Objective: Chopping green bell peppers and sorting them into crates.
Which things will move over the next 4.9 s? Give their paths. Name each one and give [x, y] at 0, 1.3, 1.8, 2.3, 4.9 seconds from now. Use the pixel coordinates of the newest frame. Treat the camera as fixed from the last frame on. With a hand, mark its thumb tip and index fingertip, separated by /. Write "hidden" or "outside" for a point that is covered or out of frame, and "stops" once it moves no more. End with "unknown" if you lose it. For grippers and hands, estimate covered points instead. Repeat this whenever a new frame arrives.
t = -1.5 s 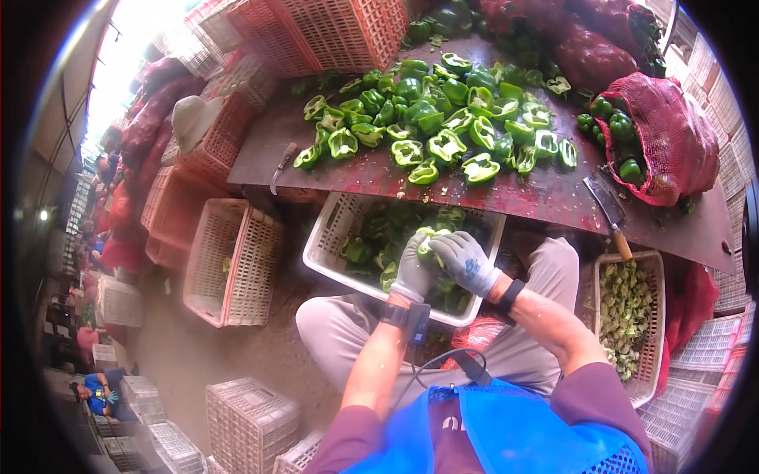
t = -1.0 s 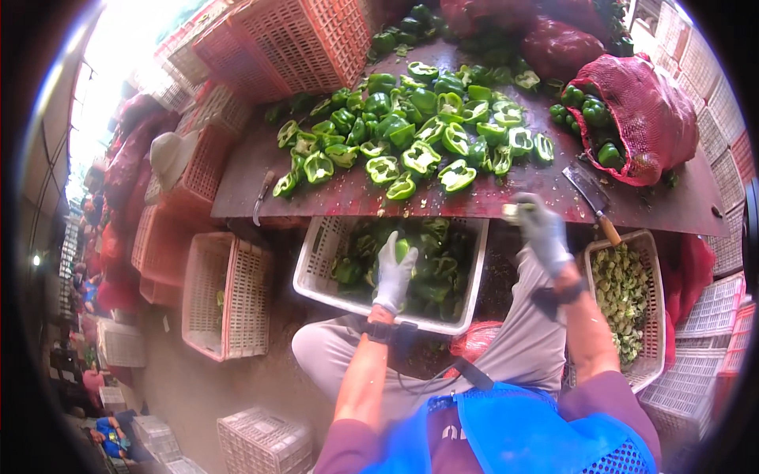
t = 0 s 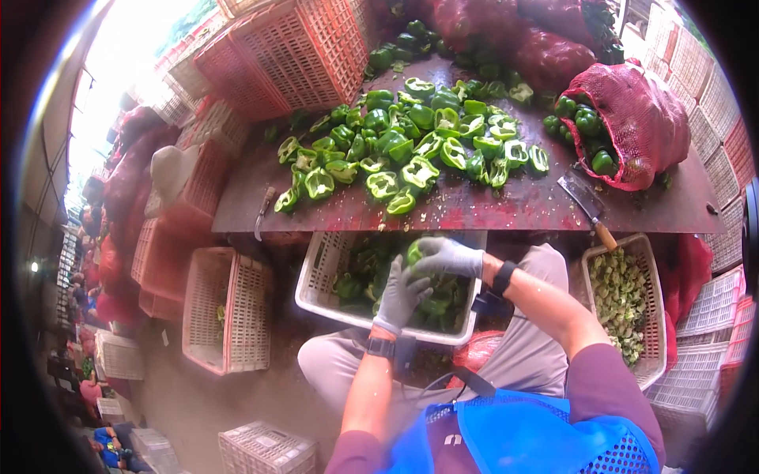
green pepper half: [401, 201] [388, 247] hidden hidden hidden
green pepper half: [382, 185] [382, 185] [383, 202] [399, 260] hidden
green pepper half: [420, 173] [420, 173] [420, 173] [420, 173] [395, 258]
left hand: [390, 266]/[405, 258] [375, 245]/[359, 235] [373, 207]/[369, 204] [375, 266]/[371, 261] [368, 262]/[361, 251]
right hand: [416, 267]/[414, 260] [403, 249]/[407, 247] [416, 229]/[420, 216] [412, 261]/[415, 262] [439, 226]/[434, 217]

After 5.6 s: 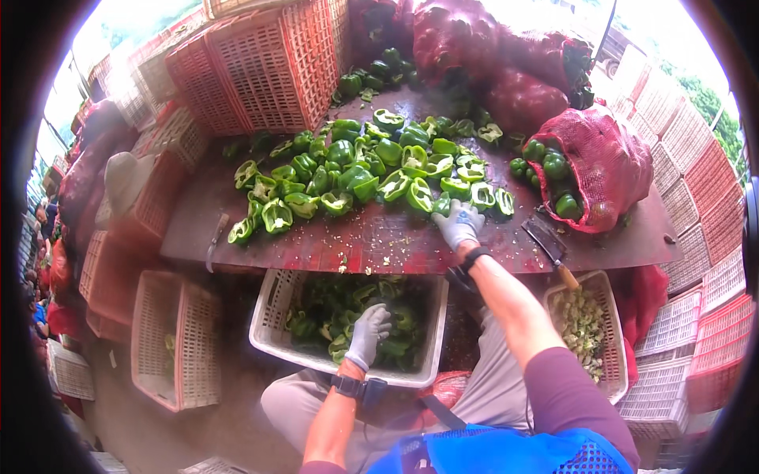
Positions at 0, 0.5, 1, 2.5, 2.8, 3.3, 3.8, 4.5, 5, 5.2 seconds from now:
green pepper pieces: [445, 206] [389, 263] [375, 284] hidden hidden hidden hidden hidden hidden hidden
green pepper half: [455, 187] [455, 187] [455, 187] [455, 187] [455, 187] [455, 187] [442, 196] [403, 295] hidden hidden
left hand: [378, 310]/[381, 306] [372, 289]/[384, 284] [378, 290]/[363, 279] [392, 304]/[388, 297] [374, 315]/[366, 310] [414, 314]/[407, 302] [412, 302]/[402, 289] [407, 301]/[396, 283] [398, 298]/[381, 272] [407, 292]/[401, 281]
right hand: [436, 221]/[450, 210] [399, 286]/[396, 285] [396, 259]/[380, 248] [427, 300]/[424, 287] [411, 325]/[410, 323] [547, 277]/[545, 263] [457, 216]/[452, 204] [413, 293]/[413, 284] [552, 288]/[549, 279] [438, 245]/[443, 219]

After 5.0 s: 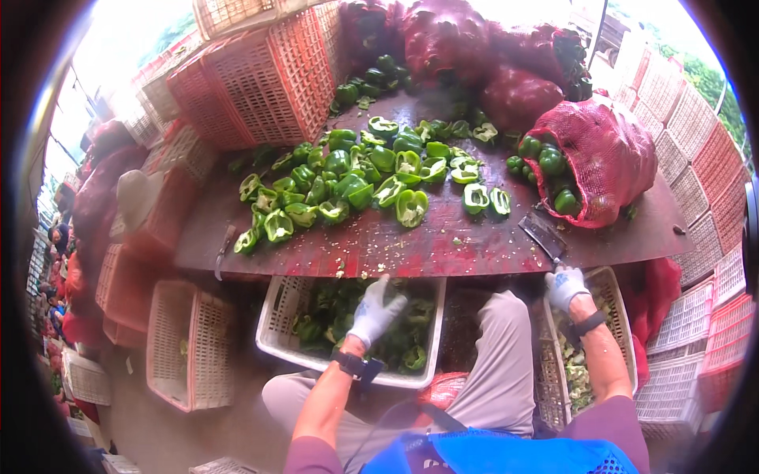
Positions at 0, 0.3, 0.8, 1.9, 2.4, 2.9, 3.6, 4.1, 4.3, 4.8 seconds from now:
green pepper half: [412, 207] [412, 207] [391, 246] hidden hidden hidden hidden hidden hidden hidden
green pepper half: [476, 198] [476, 198] [476, 198] [476, 198] [445, 200] [368, 278] [391, 333] [396, 337] hidden hidden
left hand: [398, 301]/[382, 276] [407, 295]/[403, 284] [370, 284]/[370, 276] [373, 350]/[356, 338] [358, 325]/[362, 319] [353, 305]/[359, 288] [383, 340]/[390, 320] [389, 337]/[393, 322] [396, 348]/[386, 316] [372, 358]/[365, 347]
right hand: [554, 289]/[551, 280] [435, 249]/[440, 223] [400, 252]/[396, 247] [479, 226]/[476, 210] [454, 214]/[453, 212] [374, 299]/[363, 284] [400, 335]/[405, 327] [489, 297]/[484, 289] [555, 290]/[561, 272] [481, 213]/[493, 201]

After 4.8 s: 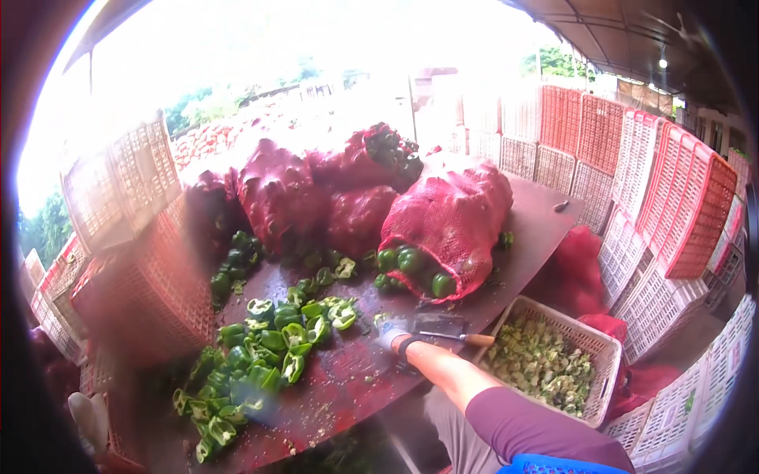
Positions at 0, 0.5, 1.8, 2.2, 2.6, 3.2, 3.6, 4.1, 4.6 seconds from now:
green pepper half: [382, 321] [335, 370] [327, 459] outside outside hidden hidden hidden hidden
green pepper half: hidden hidden hidden [314, 340] [314, 340] [314, 340] [315, 339] [320, 429] outside
left hand: outside outside outside/[325, 461] [323, 473]/[325, 461] outside/[332, 470] [372, 472]/[346, 466] outside/[355, 472] [326, 466]/[332, 454] outside/[323, 466]
right hand: [372, 342]/[376, 326] [350, 382]/[347, 375] [340, 463]/[336, 458] [350, 470]/[338, 457] outside/[351, 472] [462, 362]/[455, 352] [330, 336]/[316, 330] [342, 424]/[328, 416] outside/[320, 473]

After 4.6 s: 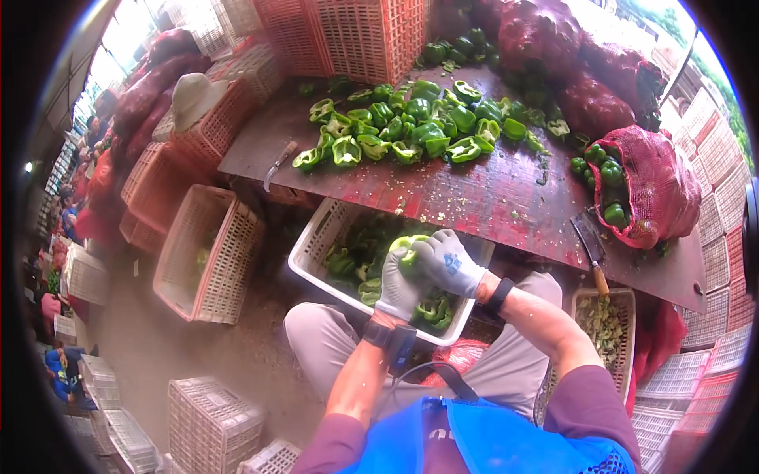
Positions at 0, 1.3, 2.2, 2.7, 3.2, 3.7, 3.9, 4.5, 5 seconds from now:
green pepper half: [484, 143] [484, 143] [484, 143] [475, 154] [397, 246] [395, 255] hidden hidden hidden
large split green pepper: hidden hidden hidden hidden [486, 104] [486, 104] [486, 104] [471, 109] [474, 113]
left hand: [405, 250]/[420, 243] [426, 274]/[423, 263] [415, 281]/[402, 258] [413, 315]/[408, 296] [390, 256]/[400, 249] [405, 261]/[383, 247] [406, 266]/[395, 256] [410, 280]/[406, 272] [413, 275]/[412, 268]
right hand: [419, 264]/[413, 246] [460, 163]/[466, 160] [564, 259]/[567, 251] [479, 162]/[483, 160] [408, 273]/[403, 266] [579, 273]/[584, 269] [564, 234]/[568, 216] [471, 129]/[486, 114] [465, 130]/[476, 116]

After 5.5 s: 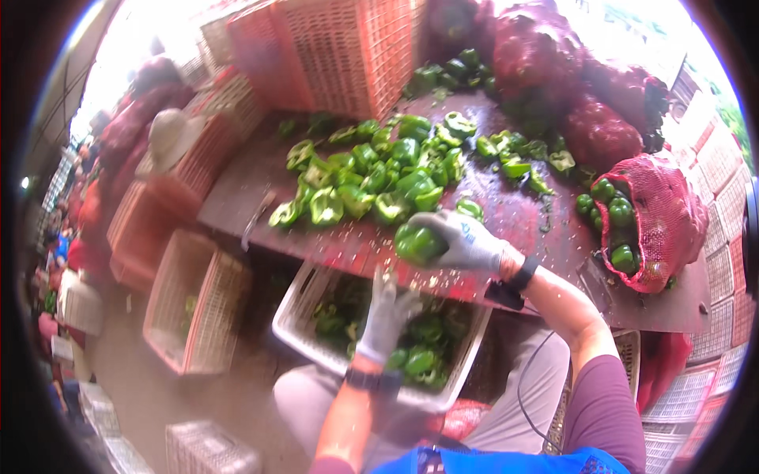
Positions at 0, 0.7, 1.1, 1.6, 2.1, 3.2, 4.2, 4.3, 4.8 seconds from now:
large split green pepper: [420, 242] [387, 365] [345, 380] [360, 404] [371, 384] hidden hidden hidden hidden
green pepper half: [470, 210] [470, 210] [470, 210] [470, 210] [470, 210] [470, 210] [358, 347] [361, 347] [389, 352]
left hand: [388, 287]/[385, 271] [357, 340]/[374, 318] [318, 352]/[338, 332] [335, 353]/[369, 339] [350, 346]/[364, 329] [391, 325]/[385, 316] [387, 338]/[367, 312] [388, 338]/[369, 313] [400, 335]/[391, 315]
right hand: [431, 264]/[414, 225] [430, 299]/[415, 295] [393, 295]/[394, 261] [390, 382]/[372, 376] [374, 331]/[370, 327] [556, 299]/[557, 273] [382, 337]/[377, 312] [382, 337]/[378, 312] [442, 331]/[421, 307]

